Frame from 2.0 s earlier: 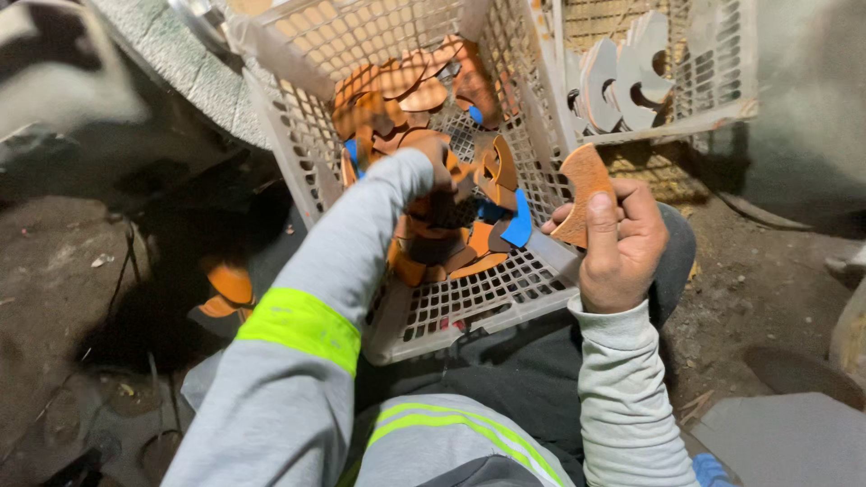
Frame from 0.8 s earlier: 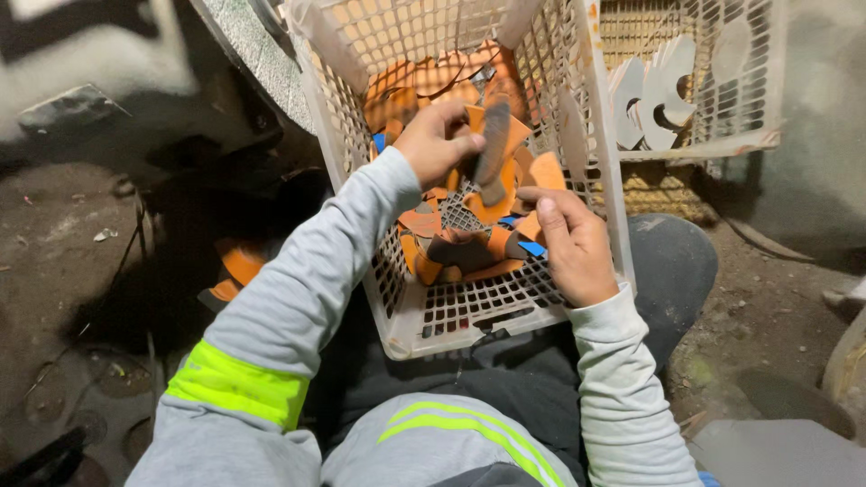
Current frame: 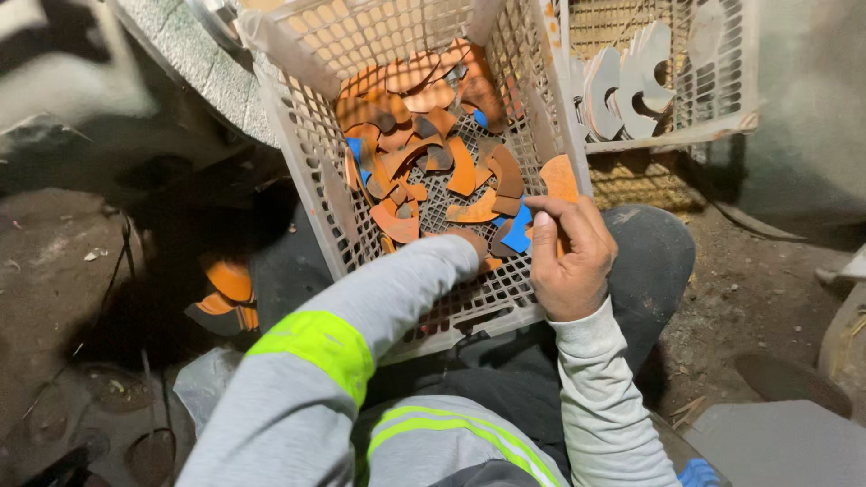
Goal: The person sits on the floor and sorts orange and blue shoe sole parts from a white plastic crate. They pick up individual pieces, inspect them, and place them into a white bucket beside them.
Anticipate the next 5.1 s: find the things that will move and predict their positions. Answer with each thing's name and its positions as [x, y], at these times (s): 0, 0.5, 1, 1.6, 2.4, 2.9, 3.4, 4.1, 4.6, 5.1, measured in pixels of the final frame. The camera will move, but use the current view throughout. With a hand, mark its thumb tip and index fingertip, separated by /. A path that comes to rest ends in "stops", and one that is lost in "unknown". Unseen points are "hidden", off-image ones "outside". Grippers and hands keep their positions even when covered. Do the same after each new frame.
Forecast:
light orange curved sole piece: [559, 187] [553, 184] [522, 215] [497, 224] stops
bright orange curved sole stack: hidden [432, 203] [418, 215] [343, 248] [569, 213] [592, 230] [569, 225] [483, 258] [439, 276] [497, 215]
left hand: [484, 255]/[480, 242] [405, 210]/[407, 187] [434, 263]/[409, 249] [387, 269]/[316, 203] [444, 225]/[473, 189] [450, 217]/[453, 205] [486, 186]/[469, 167] [474, 264]/[482, 236] [420, 229]/[440, 210] [474, 183]/[482, 183]
right hand: [543, 212]/[533, 203] [550, 215]/[537, 190] [525, 216]/[531, 175] [477, 284]/[469, 282] [572, 212]/[574, 193] [603, 229]/[602, 213] [586, 227]/[594, 204] [495, 265]/[498, 241] [468, 301]/[461, 280] [492, 270]/[516, 252]

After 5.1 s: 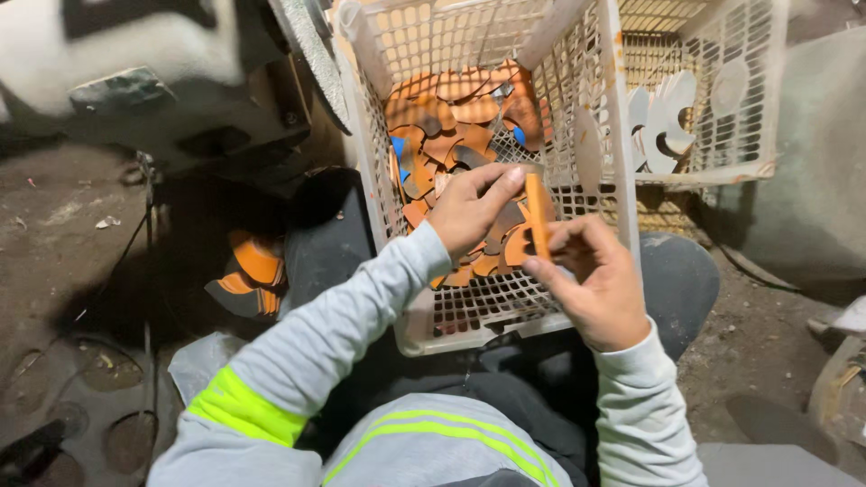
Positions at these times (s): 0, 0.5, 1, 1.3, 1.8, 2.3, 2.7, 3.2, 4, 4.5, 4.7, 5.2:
bright orange curved sole stack: [537, 216] [581, 209] [578, 211] [623, 204] [573, 260] [564, 269] [534, 258] [542, 250] [518, 267] [545, 252] [575, 246] [593, 243]
bunch of orange curved sole pieces: hidden hidden hidden [506, 239] [494, 255] [499, 275] [490, 284] [470, 299] [481, 264] [476, 255] [470, 252] [466, 259]
left hand: [515, 186]/[520, 188] [467, 281]/[466, 274] [451, 283]/[449, 278] [491, 233]/[491, 225] [458, 278]/[464, 256] [491, 311]/[477, 290] [489, 314]/[475, 281] [455, 277]/[481, 279] [488, 299]/[466, 277] [465, 268]/[467, 257] [459, 268]/[455, 250] [433, 244]/[457, 243]
right hand: [532, 265]/[555, 251] [558, 246]/[583, 231] [553, 247]/[580, 231] [597, 243]/[624, 192] [538, 275]/[527, 260] [536, 278]/[525, 257] [530, 274]/[505, 266] [520, 256]/[511, 261] [499, 277]/[493, 265] [520, 270]/[521, 259] [550, 261]/[547, 249] [570, 261]/[568, 245]

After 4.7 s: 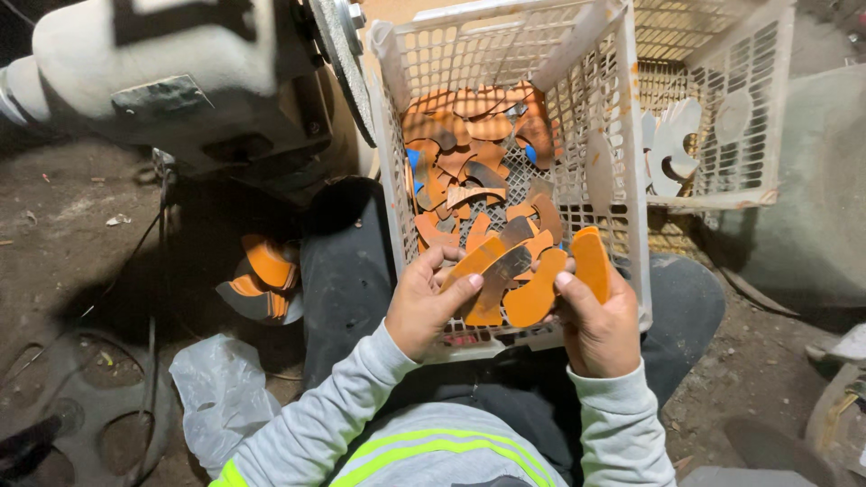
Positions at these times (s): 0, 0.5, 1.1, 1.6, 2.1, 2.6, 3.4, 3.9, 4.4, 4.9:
bright orange curved sole stack: [591, 264] [609, 262] [607, 263] [559, 270] [522, 295] [604, 245] [554, 260] [535, 266] stops
bunch of orange curved sole pieces: [484, 264] [480, 271] [472, 271] [519, 274] [482, 295] [446, 252] [445, 260] [459, 240] [511, 242] [485, 255]
grey-brown curved sole piece: hidden hidden hidden hidden hidden hidden hidden [523, 220] [521, 244] [489, 258]
left hand: [474, 280]/[469, 262] [448, 254]/[472, 254] [450, 255]/[464, 253] [511, 303]/[511, 280] [469, 268]/[485, 268] [435, 240]/[444, 230] [434, 258]/[443, 248] [467, 258]/[451, 215] [497, 264]/[502, 233] [481, 251]/[477, 205]
right hand: [564, 277]/[561, 264] [584, 278]/[582, 262] [582, 281]/[578, 262] [534, 283]/[528, 273] [480, 342]/[515, 296] [578, 254]/[578, 233] [470, 255]/[468, 233] [546, 223]/[548, 203] [513, 275]/[521, 255] [491, 304]/[493, 261]

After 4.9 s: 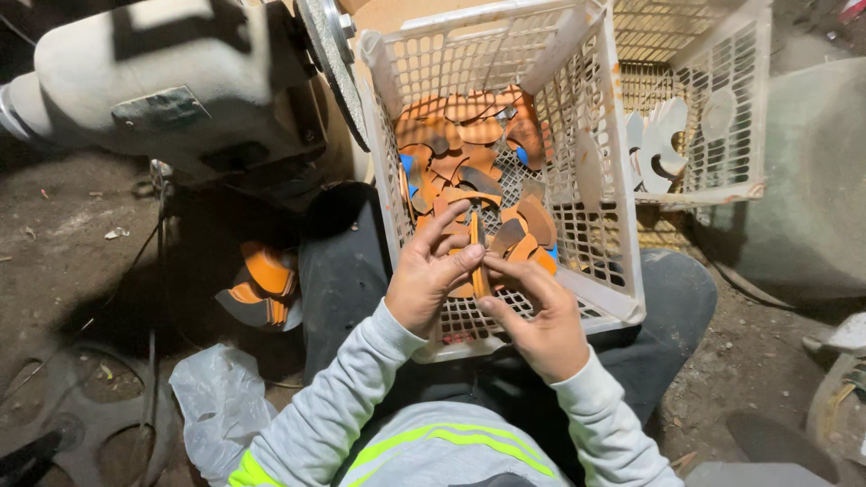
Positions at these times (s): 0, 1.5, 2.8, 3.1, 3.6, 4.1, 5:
bunch of orange curved sole pieces: [478, 254] [495, 274] [315, 294] [271, 300] [248, 269] [281, 273] [284, 275]
grey-brown curved sole piece: [482, 257] [498, 275] [304, 295] [260, 305] [224, 258] hidden hidden
left hand: [474, 251]/[469, 207] [463, 263]/[471, 236] [305, 297]/[288, 278] [289, 303]/[268, 285] [233, 254]/[210, 243] [260, 245]/[244, 236] [265, 244]/[252, 245]
right hand: [485, 302]/[486, 259] [512, 299]/[509, 286] [333, 344]/[316, 322] [303, 361]/[278, 337] [375, 335]/[363, 309] [446, 306]/[436, 288] [462, 309]/[455, 289]

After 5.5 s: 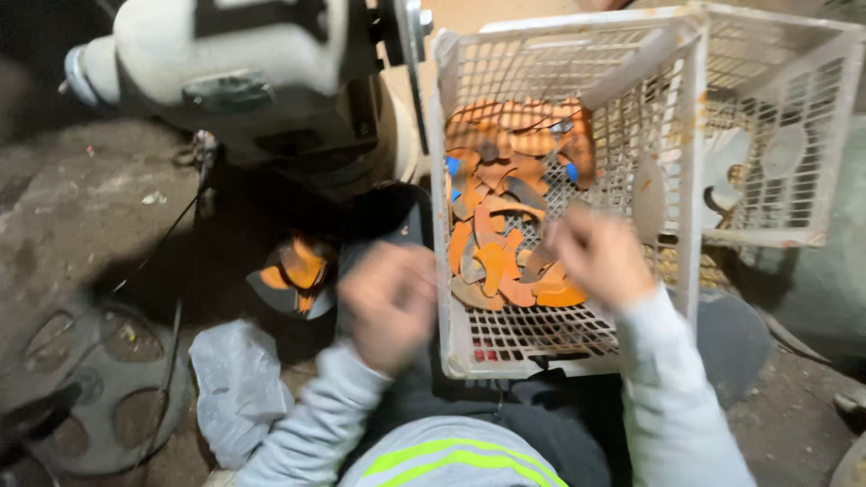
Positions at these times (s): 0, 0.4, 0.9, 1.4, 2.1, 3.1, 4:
left hand: [423, 276]/[426, 270] [529, 340]/[525, 322] [529, 342]/[525, 323] [528, 341]/[525, 319] [532, 336]/[530, 314] [486, 260]/[534, 262] [491, 262]/[521, 267]
right hand: [555, 230]/[554, 234] [490, 189]/[508, 139] [551, 193]/[565, 189] [502, 189]/[539, 164] [509, 214]/[527, 212] [521, 186]/[538, 158] [567, 279]/[562, 267]

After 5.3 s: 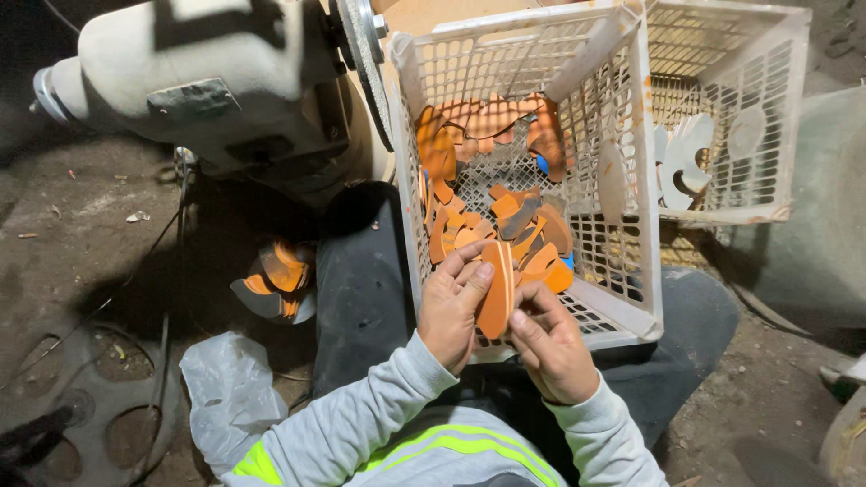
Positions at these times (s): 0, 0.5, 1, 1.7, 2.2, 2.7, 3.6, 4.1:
orange curved sole piece: [492, 291] [494, 294] [492, 296] [523, 296] [512, 282] [497, 301] [509, 314] [516, 305]
pale orange curved sole piece: [506, 281] [498, 292] [497, 296] [530, 289] [571, 283] [497, 294] [516, 306] [522, 295]
left hand: [485, 269]/[489, 245] [489, 271]/[507, 248] [477, 257]/[498, 243] [482, 268]/[495, 246] [467, 261]/[478, 246] [467, 264]/[492, 251] [478, 274]/[491, 268] [481, 272]/[497, 271]
right hand: [517, 314]/[513, 306] [491, 337]/[500, 312] [495, 352]/[513, 323] [559, 329]/[540, 306] [601, 301]/[598, 288] [510, 347]/[522, 317] [518, 340]/[522, 319] [544, 307]/[547, 289]

